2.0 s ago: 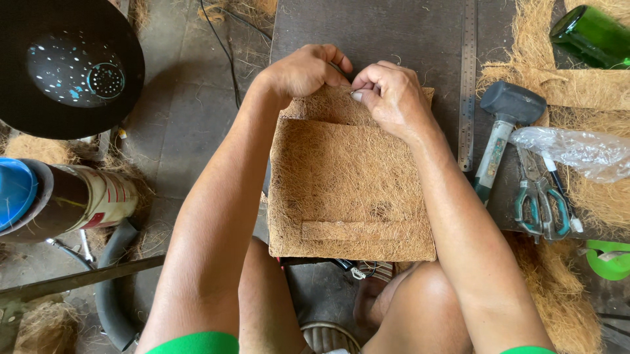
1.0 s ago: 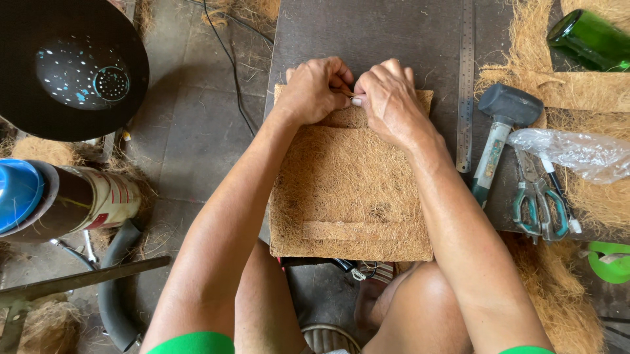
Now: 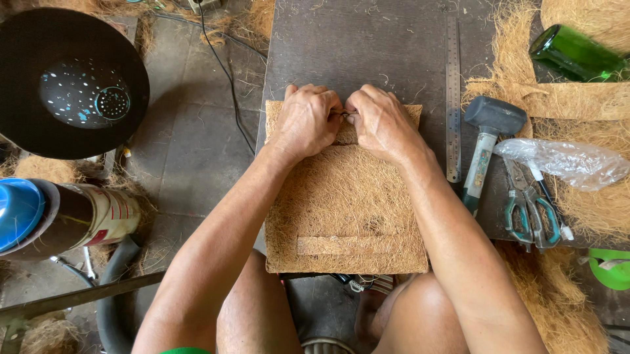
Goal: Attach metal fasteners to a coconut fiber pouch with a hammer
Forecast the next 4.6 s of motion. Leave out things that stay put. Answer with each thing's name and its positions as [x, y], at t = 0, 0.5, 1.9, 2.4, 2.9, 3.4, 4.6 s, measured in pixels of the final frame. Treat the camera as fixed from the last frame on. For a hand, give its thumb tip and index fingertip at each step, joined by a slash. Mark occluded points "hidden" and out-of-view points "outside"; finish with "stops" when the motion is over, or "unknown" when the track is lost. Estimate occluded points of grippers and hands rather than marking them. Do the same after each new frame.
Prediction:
right hand: [355, 116]/[349, 112] [354, 118]/[349, 113] [357, 113]/[349, 118] [351, 119]/[346, 111] [354, 122]/[347, 115] [354, 119]/[347, 115] [361, 125]/[354, 125]

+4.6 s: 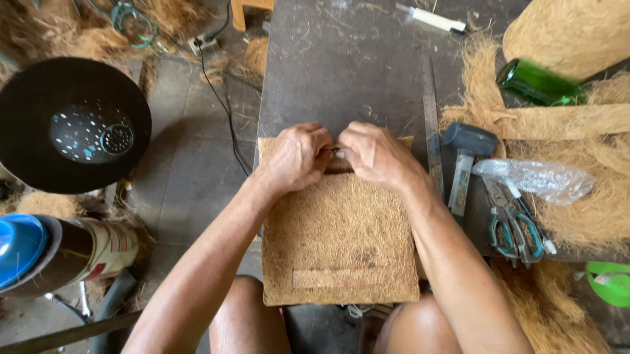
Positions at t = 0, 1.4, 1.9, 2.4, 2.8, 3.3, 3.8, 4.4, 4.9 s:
coconut fiber pouch: [339, 224] [376, 201] [375, 229] [376, 238] [379, 242] [382, 237] [391, 209] [382, 192] [378, 182]
left hand: [327, 154]/[322, 156] [378, 167]/[358, 175] [382, 179]/[382, 179] [370, 191]/[363, 198] [367, 193]/[374, 197] [373, 185]/[379, 191] [387, 196]/[381, 192] [371, 174]/[375, 183] [366, 185]/[369, 175]
right hand: [349, 154]/[342, 154] [392, 160]/[403, 163] [399, 176]/[403, 178] [397, 184]/[398, 180] [397, 193]/[398, 190] [399, 178]/[401, 181] [400, 185]/[407, 181] [383, 171]/[394, 171] [394, 157]/[384, 161]

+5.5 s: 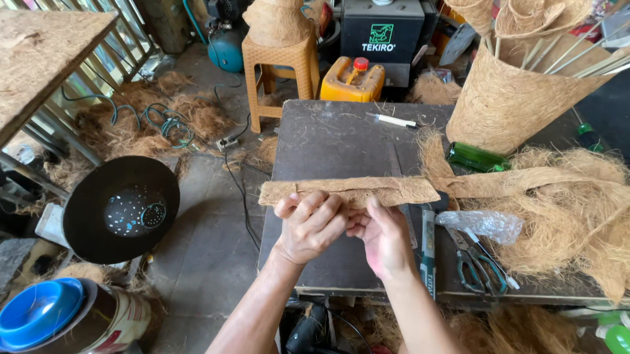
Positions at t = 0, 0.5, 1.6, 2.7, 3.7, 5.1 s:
coconut fiber pouch: [348, 192] [345, 204] [350, 213] [358, 215] [352, 217] [347, 206]
left hand: [340, 211]/[345, 210] [329, 245]/[321, 229] [347, 233]/[353, 247] [365, 227]/[361, 224] [353, 240]/[352, 247] [347, 234]/[351, 238]
right hand: [371, 200]/[350, 206] [351, 213]/[344, 220] [352, 234]/[346, 233] [367, 233]/[367, 224] [362, 238]/[363, 234] [357, 227]/[354, 229]

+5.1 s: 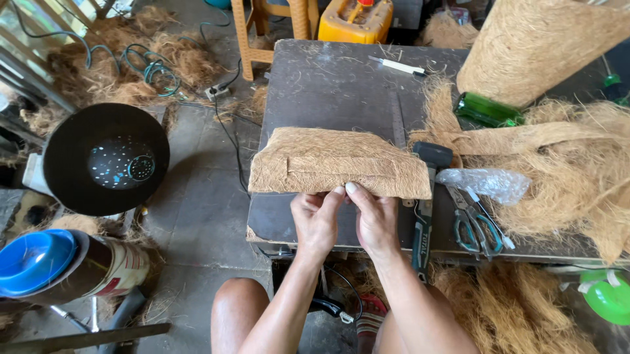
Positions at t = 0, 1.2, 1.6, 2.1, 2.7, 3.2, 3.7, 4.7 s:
coconut fiber pouch: [339, 160] [332, 163] [328, 165] [326, 166] [331, 142] [328, 118] [331, 106] [333, 150]
left hand: [338, 191]/[342, 194] [339, 193]/[340, 208] [339, 190]/[332, 224] [344, 183]/[333, 221] [329, 149]/[319, 143] [320, 131]/[322, 149] [311, 110]/[297, 131] [330, 155]/[337, 174]
right hand: [348, 183]/[345, 186] [349, 190]/[345, 192] [347, 190]/[342, 193] [352, 189]/[348, 196] [366, 172]/[364, 175] [328, 224]/[312, 214] [405, 177]/[389, 169] [361, 199]/[350, 190]

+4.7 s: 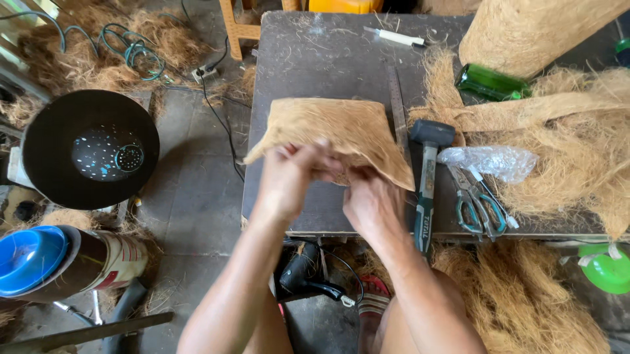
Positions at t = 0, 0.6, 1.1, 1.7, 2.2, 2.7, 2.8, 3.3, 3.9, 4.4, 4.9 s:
coconut fiber pouch: [330, 136] [337, 147] [331, 148] [326, 126] [325, 124] [325, 124] [329, 119] stops
clear plastic bag: [490, 162] [490, 162] [490, 162] [490, 162] [490, 162] [490, 162] [490, 162] [490, 162] [432, 164] [343, 162] [342, 165]
small round metal snap fastener: hidden hidden hidden hidden [388, 173] [365, 191] [354, 201] stops
left hand: [326, 141]/[334, 162] [339, 178]/[349, 186] [331, 177]/[334, 179] [321, 167]/[323, 172] [318, 176]/[312, 172] [320, 177]/[315, 174] [319, 169]/[314, 165] [319, 172]/[280, 164] [411, 188]/[387, 138] [312, 167]/[313, 166] [314, 169]/[318, 167]
right hand: [361, 186]/[349, 176] [315, 171]/[307, 167] [366, 189]/[359, 186] [347, 212]/[343, 212] [389, 176]/[389, 168] [369, 191]/[363, 185] [360, 197]/[347, 192] [423, 178]/[411, 165] [451, 155]/[442, 143] [395, 150]/[398, 146] [370, 177]/[358, 167]

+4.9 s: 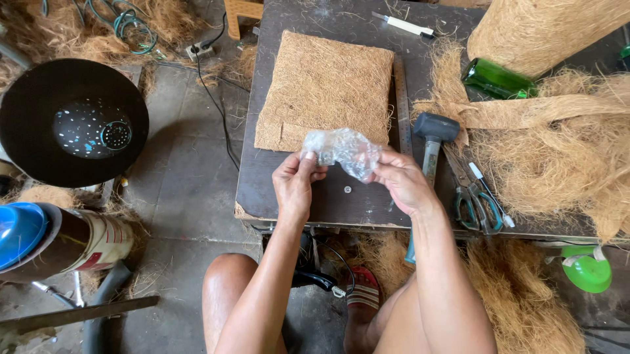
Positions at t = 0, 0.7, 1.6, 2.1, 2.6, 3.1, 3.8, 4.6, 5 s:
coconut fiber pouch: [329, 93] [329, 93] [329, 93] [329, 93] [329, 93] [329, 93] [329, 93] [336, 93] [347, 96]
clear plastic bag: [343, 151] [346, 145] [331, 166] [327, 170] [327, 172] [328, 173] [332, 177] [331, 172] [321, 170]
bunch of small metal fasteners: hidden [339, 155] [338, 168] [337, 173] [352, 178] [348, 185] [361, 187] stops
left hand: [313, 154]/[317, 152] [327, 138]/[327, 136] [313, 181]/[318, 156] [318, 179]/[320, 171] [306, 180]/[308, 173] [306, 180]/[308, 173] [312, 186]/[313, 170] [314, 175]/[313, 159] [324, 150]/[322, 151]
right hand: [371, 165]/[359, 154] [362, 166]/[361, 157] [351, 175]/[348, 178] [342, 178]/[344, 181] [363, 179]/[355, 174] [355, 196]/[353, 187] [374, 178]/[369, 177] [400, 130]/[400, 125] [412, 130]/[413, 126]

